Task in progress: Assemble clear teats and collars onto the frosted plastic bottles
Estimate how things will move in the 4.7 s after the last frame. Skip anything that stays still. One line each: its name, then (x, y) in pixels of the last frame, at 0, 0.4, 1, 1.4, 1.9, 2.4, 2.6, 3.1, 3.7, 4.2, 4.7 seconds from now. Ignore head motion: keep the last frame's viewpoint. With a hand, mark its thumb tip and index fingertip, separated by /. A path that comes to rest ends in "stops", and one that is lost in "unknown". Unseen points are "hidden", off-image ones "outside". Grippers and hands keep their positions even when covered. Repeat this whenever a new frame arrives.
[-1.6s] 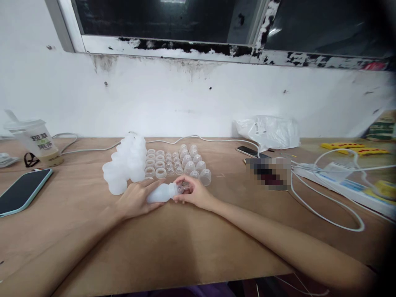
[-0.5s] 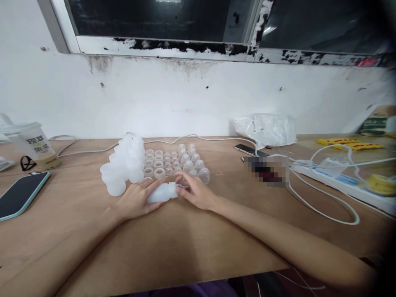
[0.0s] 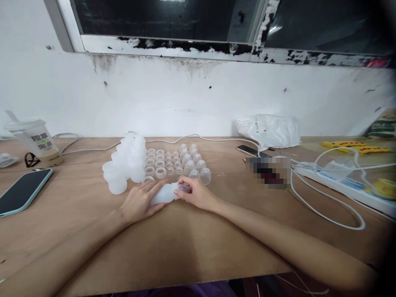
frosted plastic bottle: (163, 194) (164, 192) (158, 183) (158, 183) (157, 182) (159, 184) (160, 186) (162, 189) (163, 193) (163, 198) (184, 180)
clear collar with teat: (178, 190) (177, 186) (173, 173) (172, 172) (171, 171) (173, 174) (175, 177) (178, 181) (179, 184) (179, 186) (197, 163)
clear dome cap: (205, 176) (205, 176) (208, 177) (209, 151) (193, 168) (186, 173) (186, 173) (185, 178) (185, 181) (184, 182) (202, 156)
left hand: (165, 202)/(167, 180) (164, 199)/(166, 181) (162, 191)/(155, 171) (160, 190)/(157, 173) (158, 189)/(155, 172) (161, 191)/(159, 175) (162, 194)/(160, 177) (165, 197)/(162, 179) (167, 201)/(165, 183) (171, 197)/(170, 189) (173, 201)/(176, 181)
right hand: (174, 191)/(177, 189) (175, 183)/(178, 191) (209, 174)/(207, 171) (215, 154)/(209, 148) (202, 168)/(197, 162) (195, 177)/(194, 169) (195, 177)/(194, 169) (191, 185)/(187, 172) (190, 186)/(184, 172) (191, 185)/(183, 172) (194, 175)/(191, 157)

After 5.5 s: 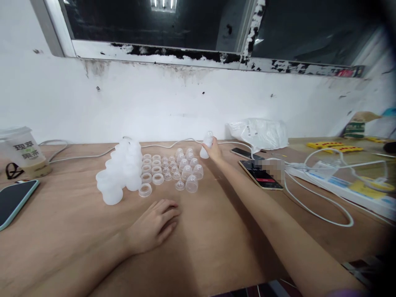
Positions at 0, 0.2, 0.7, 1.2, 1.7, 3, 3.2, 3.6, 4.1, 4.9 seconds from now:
clear screw collar ring: (145, 191) (145, 191) (145, 191) (145, 191) (145, 191) (154, 194) (158, 197) (162, 193) (160, 185) (161, 185)
clear silicone teat: (179, 186) (179, 186) (179, 186) (179, 186) (179, 186) (175, 184) (168, 190) (171, 192) (173, 191) (171, 182)
left hand: (174, 224)/(183, 214) (174, 224)/(183, 216) (165, 232)/(177, 207) (162, 235)/(169, 200) unknown
right hand: (203, 144)/(211, 137) (206, 145)/(213, 137) (191, 176)/(192, 156) (171, 223)/(164, 198) (171, 221)/(164, 197) (178, 186)/(173, 185) (171, 195)/(162, 192) (174, 196)/(165, 185) (168, 196)/(166, 180) (172, 188)/(172, 179)

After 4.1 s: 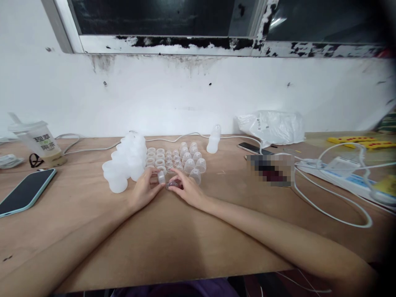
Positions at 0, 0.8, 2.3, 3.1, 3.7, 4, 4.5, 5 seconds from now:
clear screw collar ring: (161, 177) (162, 176) (167, 183) (169, 189) (169, 188) stops
clear silicone teat: (174, 182) (173, 174) (169, 181) (169, 186) (169, 185) (169, 185) (169, 186) (170, 182)
left hand: (164, 183)/(160, 172) (164, 183)/(162, 171) (165, 185)/(164, 180) (167, 185)/(167, 186) stops
right hand: (170, 187)/(168, 172) (173, 180)/(173, 171) (170, 182)/(165, 176) (170, 184)/(167, 184) (172, 184)/(165, 181) (172, 183)/(163, 177) (172, 184)/(162, 181) (174, 189)/(167, 176)

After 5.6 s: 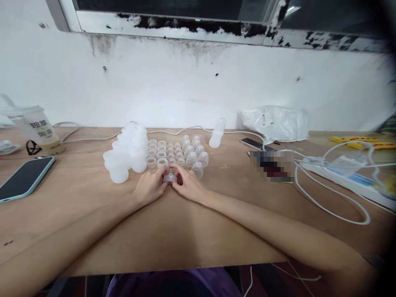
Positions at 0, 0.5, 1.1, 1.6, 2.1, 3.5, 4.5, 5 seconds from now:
left hand: (167, 181)/(168, 175) (166, 181)/(169, 176) (170, 177)/(171, 172) (168, 177)/(169, 175) (170, 176)/(171, 173) (170, 176)/(170, 176) (169, 179)/(168, 175) (161, 184)/(155, 162)

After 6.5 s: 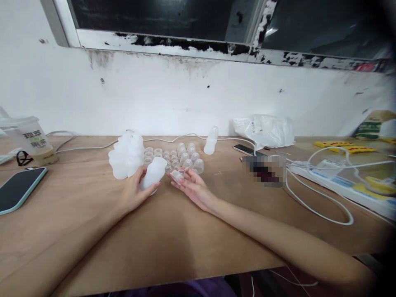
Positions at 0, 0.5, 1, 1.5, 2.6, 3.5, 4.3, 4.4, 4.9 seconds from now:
frosted plastic bottle: (153, 175) (158, 178) (160, 186) (160, 186) (161, 186) (163, 183) (165, 182) (165, 182) (162, 187)
clear silicone teat: (179, 177) (183, 174) (184, 179) (185, 181) (184, 181) (184, 178) (186, 180) stops
left hand: (157, 182)/(152, 172) (161, 188)/(158, 173) (162, 193)/(163, 183) (161, 196)/(163, 178) (162, 195)/(163, 177) (166, 193)/(165, 174) (161, 190)/(166, 174) (163, 191)/(166, 173) (163, 198)/(165, 177)
right hand: (180, 180)/(179, 172) (180, 178)/(183, 169) (181, 192)/(175, 176) (183, 178)/(182, 178) (180, 184)/(178, 177) (182, 175)/(179, 178) (181, 174)/(180, 185) (181, 173)/(180, 185) (177, 190)/(177, 181)

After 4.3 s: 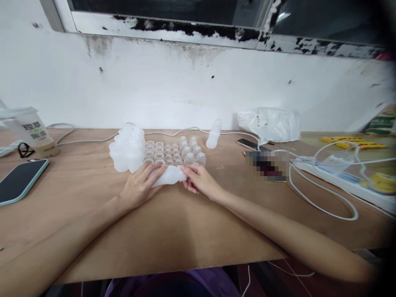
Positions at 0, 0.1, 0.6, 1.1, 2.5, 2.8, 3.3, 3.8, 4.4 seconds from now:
frosted plastic bottle: (166, 176) (167, 176) (163, 181) (157, 171) (158, 172) (159, 174) (162, 181) (162, 189) (207, 143)
clear screw collar ring: (183, 173) (183, 173) (181, 175) (173, 163) (172, 164) (174, 167) (178, 174) (180, 175) (229, 130)
clear silicone teat: (187, 173) (187, 174) (188, 175) (179, 161) (178, 162) (180, 164) (184, 172) (187, 172) (238, 126)
clear dome cap: hidden hidden hidden (194, 171) (186, 165) (183, 164) (186, 171) (188, 171) (239, 125)
left hand: (162, 184)/(167, 167) (164, 185)/(168, 167) (164, 191)/(166, 171) (161, 178)/(159, 165) (162, 178)/(160, 169) (163, 180)/(161, 169) (165, 189)/(164, 174) (164, 179)/(172, 188) (170, 181)/(171, 182)
right hand: (182, 167)/(181, 178) (183, 167)/(181, 179) (178, 184)/(178, 174) (191, 170)/(190, 160) (192, 160)/(187, 159) (190, 163)/(185, 158) (179, 183)/(180, 167) (182, 184)/(182, 165) (223, 138)/(233, 119)

